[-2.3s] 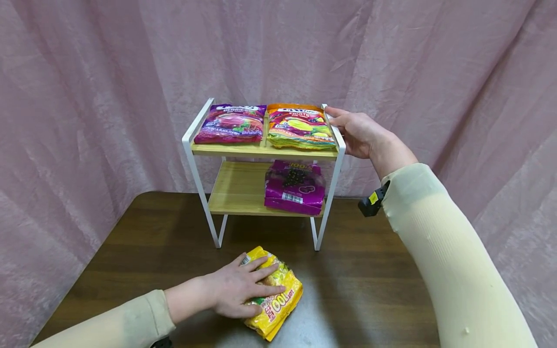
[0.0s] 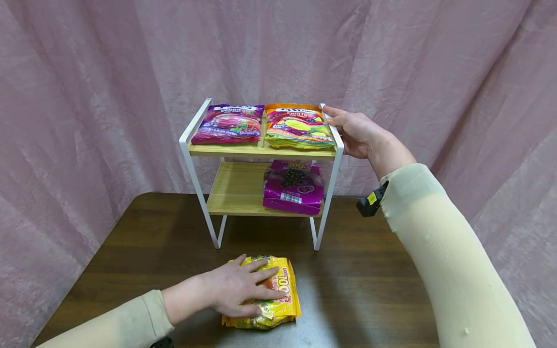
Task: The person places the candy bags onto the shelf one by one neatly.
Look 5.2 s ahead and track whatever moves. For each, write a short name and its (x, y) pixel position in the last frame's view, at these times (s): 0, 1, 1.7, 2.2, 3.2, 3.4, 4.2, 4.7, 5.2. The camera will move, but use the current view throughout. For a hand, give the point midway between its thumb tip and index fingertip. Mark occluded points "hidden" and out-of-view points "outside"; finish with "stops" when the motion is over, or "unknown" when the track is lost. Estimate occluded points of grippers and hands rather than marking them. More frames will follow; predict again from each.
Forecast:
left hand: (272, 301) (278, 289) (274, 293) (267, 303) (280, 296) unknown

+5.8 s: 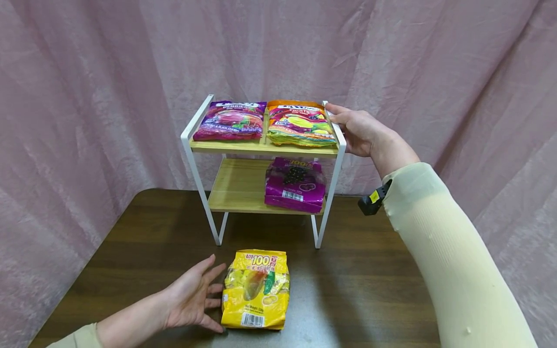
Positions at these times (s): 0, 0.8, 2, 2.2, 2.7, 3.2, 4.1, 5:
yellow candy bag: (256, 289) (257, 288) (257, 287) (256, 287) (250, 289) (243, 286) (228, 271) (226, 241)
left hand: (219, 258) (230, 268) (230, 282) (229, 282) (223, 284) (214, 280) (197, 265) (193, 235)

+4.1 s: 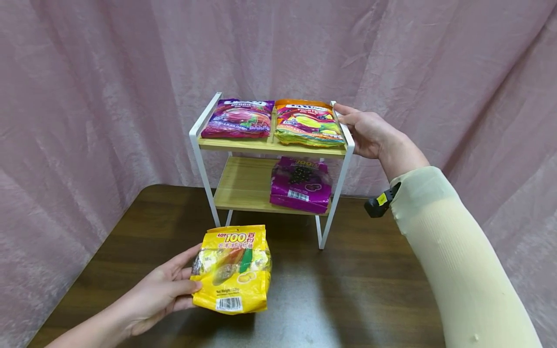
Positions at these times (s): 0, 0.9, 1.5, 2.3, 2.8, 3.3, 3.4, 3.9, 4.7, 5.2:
yellow candy bag: (232, 269) (232, 240) (240, 212) (240, 213) (241, 214) (240, 217) (239, 220) (241, 222) (238, 213) (240, 207)
left hand: (202, 262) (199, 232) (208, 208) (210, 209) (215, 219) (215, 217) (212, 218) (213, 218) (219, 221) (222, 211)

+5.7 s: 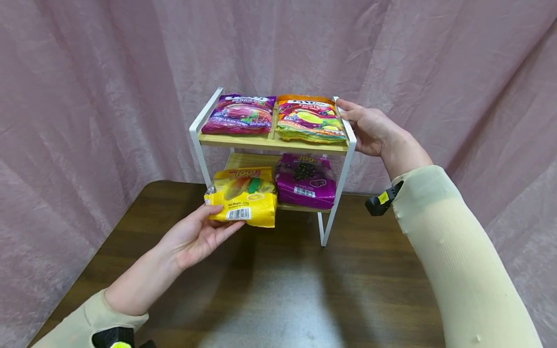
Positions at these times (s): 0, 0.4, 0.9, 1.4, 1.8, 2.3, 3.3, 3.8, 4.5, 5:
yellow candy bag: (243, 197) (243, 197) (243, 198) (244, 191) (243, 192) (243, 190) (244, 177) stops
left hand: (223, 201) (226, 205) (228, 206) (228, 198) (224, 203) (217, 201) (217, 183) (221, 182) (220, 199) (232, 220)

